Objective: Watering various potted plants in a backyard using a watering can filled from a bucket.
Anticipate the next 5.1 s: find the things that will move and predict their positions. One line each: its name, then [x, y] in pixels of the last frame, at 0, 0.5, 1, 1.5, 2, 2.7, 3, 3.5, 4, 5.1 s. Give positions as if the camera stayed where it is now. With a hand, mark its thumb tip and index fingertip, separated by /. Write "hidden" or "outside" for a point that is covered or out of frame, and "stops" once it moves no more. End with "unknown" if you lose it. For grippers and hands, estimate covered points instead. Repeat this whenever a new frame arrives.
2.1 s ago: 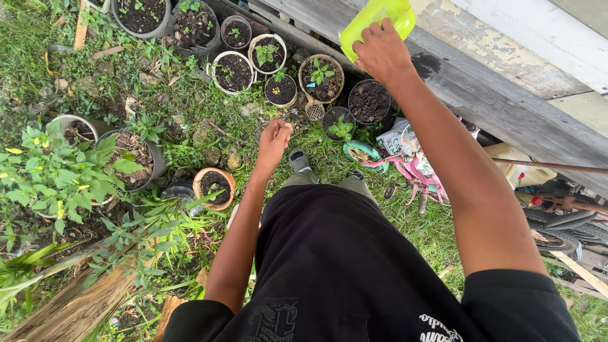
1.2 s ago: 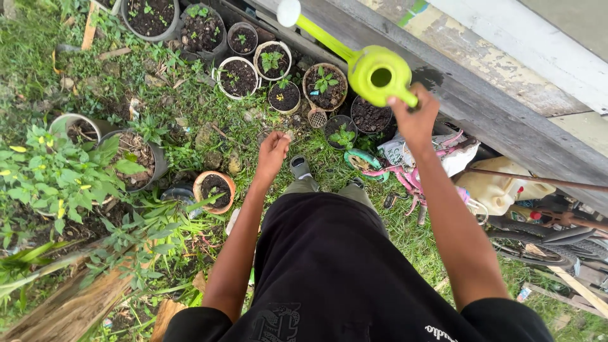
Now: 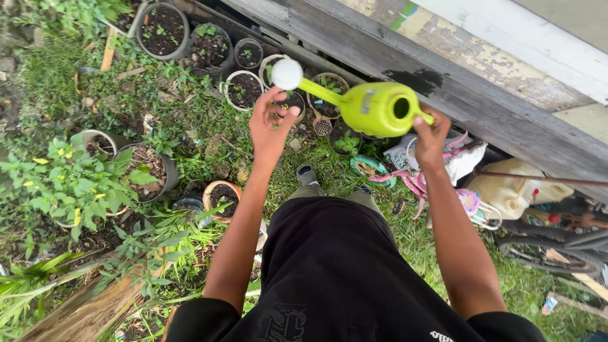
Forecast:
lime green watering can with white sprinkler head: [376, 107] [399, 121] [395, 124] [403, 113] [392, 88] [366, 62] [377, 70] [423, 86] [479, 118] [507, 121]
left hand: [296, 112]/[279, 89] [323, 116]/[307, 77] [321, 115]/[308, 86] [319, 101]/[297, 70] [291, 123]/[280, 106] [276, 132]/[273, 122] [288, 128]/[286, 118] [315, 133]/[311, 121] [406, 134]/[393, 88] [453, 188]/[456, 163]
right hand: [415, 118]/[416, 122] [448, 128]/[439, 119] [443, 131]/[431, 131] [450, 114]/[457, 107] [390, 72]/[408, 75] [360, 57]/[373, 56] [371, 62]/[385, 61] [436, 77]/[446, 81] [526, 107]/[519, 120] [523, 52]/[520, 77]

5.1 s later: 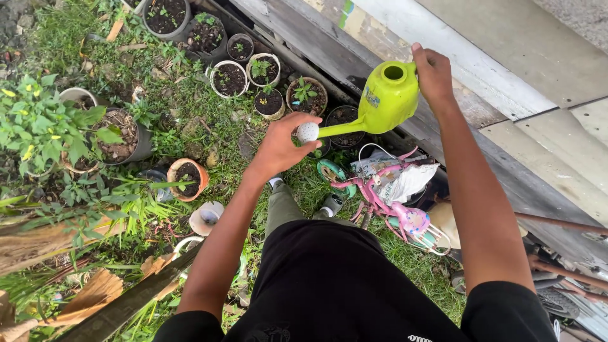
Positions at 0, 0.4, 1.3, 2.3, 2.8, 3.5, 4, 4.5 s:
lime green watering can with white sprinkler head: [387, 99] [329, 112] [355, 112] [409, 149] [424, 199] [467, 274] outside outside
left hand: [319, 145]/[320, 120] [314, 141]/[307, 121] [355, 168]/[341, 149] [359, 209]/[359, 194] [358, 260]/[360, 245] [373, 310]/[375, 296] outside outside
right hand: [416, 45]/[418, 71] [376, 126]/[372, 126] [342, 150]/[333, 153] [419, 213]/[408, 206] [454, 275]/[438, 258] outside/[483, 333] outside outside

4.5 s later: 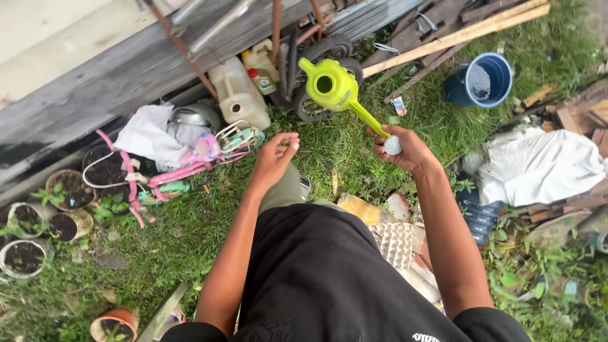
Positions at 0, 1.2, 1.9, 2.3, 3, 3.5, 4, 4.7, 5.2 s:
lime green watering can with white sprinkler head: [332, 86] [526, 22] [516, 70] [491, 83] [482, 89] [481, 87] [485, 83] [496, 77] [517, 38]
left hand: [297, 144]/[296, 135] [479, 14]/[471, 16] [525, 41]/[518, 41] [498, 72]/[492, 72] [490, 81]/[485, 81] [488, 85]/[483, 85] [491, 83]/[485, 84] [506, 76]/[499, 77] [533, 41]/[522, 42]
right hand: [385, 127]/[369, 130] [552, 46]/[544, 51] [521, 81]/[517, 83] [489, 89]/[493, 93] [475, 103]/[487, 104] [479, 98]/[485, 103] [480, 97]/[494, 97] [501, 95]/[498, 96] [551, 60]/[537, 54]

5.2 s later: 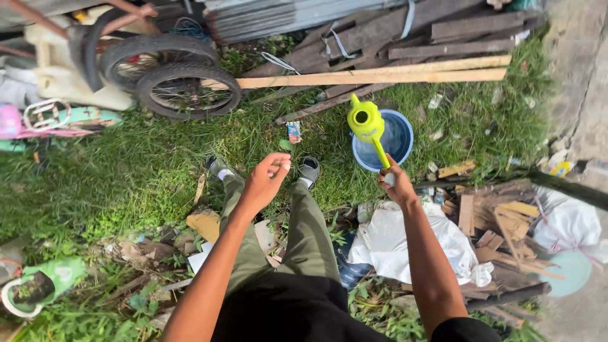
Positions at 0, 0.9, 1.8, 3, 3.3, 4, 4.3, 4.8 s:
lime green watering can with white sprinkler head: [367, 123] [156, 178] [53, 192] outside outside outside outside outside
left hand: [287, 164]/[287, 156] [124, 219]/[110, 205] [92, 233]/[65, 219] outside outside outside outside outside
right hand: [386, 168]/[384, 151] [237, 92]/[231, 103] [100, 206]/[111, 204] outside outside outside outside outside

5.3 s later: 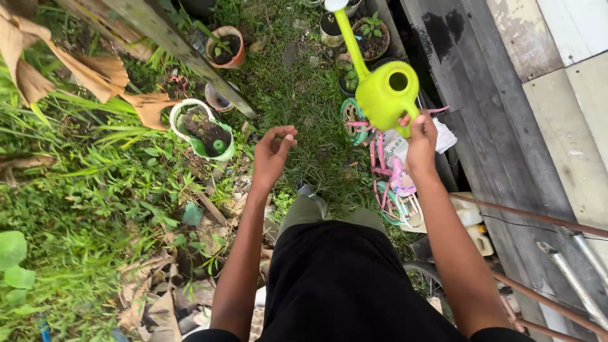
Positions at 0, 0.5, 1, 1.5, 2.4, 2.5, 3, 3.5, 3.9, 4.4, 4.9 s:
lime green watering can with white sprinkler head: [387, 95] [389, 35] [380, 2] outside outside outside outside outside outside outside outside
left hand: [290, 137]/[292, 128] [268, 106]/[271, 97] [269, 94]/[271, 86] outside outside outside outside outside outside outside outside
right hand: [420, 112]/[406, 120] [430, 41]/[410, 56] outside/[407, 10] outside outside outside outside outside outside outside outside

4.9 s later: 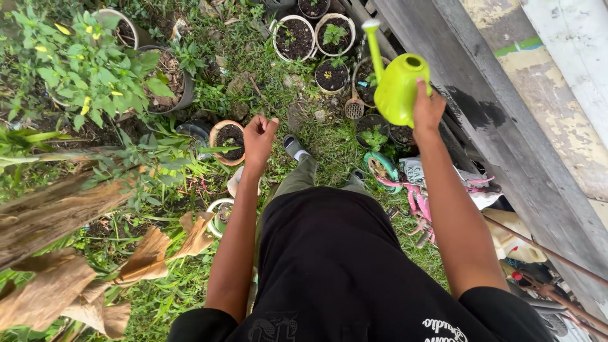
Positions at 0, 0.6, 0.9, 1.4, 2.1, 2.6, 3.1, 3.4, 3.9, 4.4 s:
lime green watering can with white sprinkler head: [401, 89] [398, 49] [393, 37] [406, 17] [393, 3] [393, 12] [421, 63] [413, 67] [410, 31] [370, 18]
left hand: [275, 120]/[266, 131] [252, 108]/[242, 118] [249, 105]/[241, 115] [264, 85]/[256, 98] [256, 92]/[249, 105] [259, 79]/[251, 92] [285, 61]/[274, 73] [289, 62]/[280, 74] [281, 69]/[273, 83] [268, 80]/[261, 92]
right hand: [421, 79]/[415, 88] [412, 33]/[410, 53] [408, 15]/[410, 35] outside/[418, 15] outside outside/[406, 7] [426, 48]/[431, 62] [417, 52]/[423, 66] [413, 20]/[420, 38] [372, 1]/[382, 17]

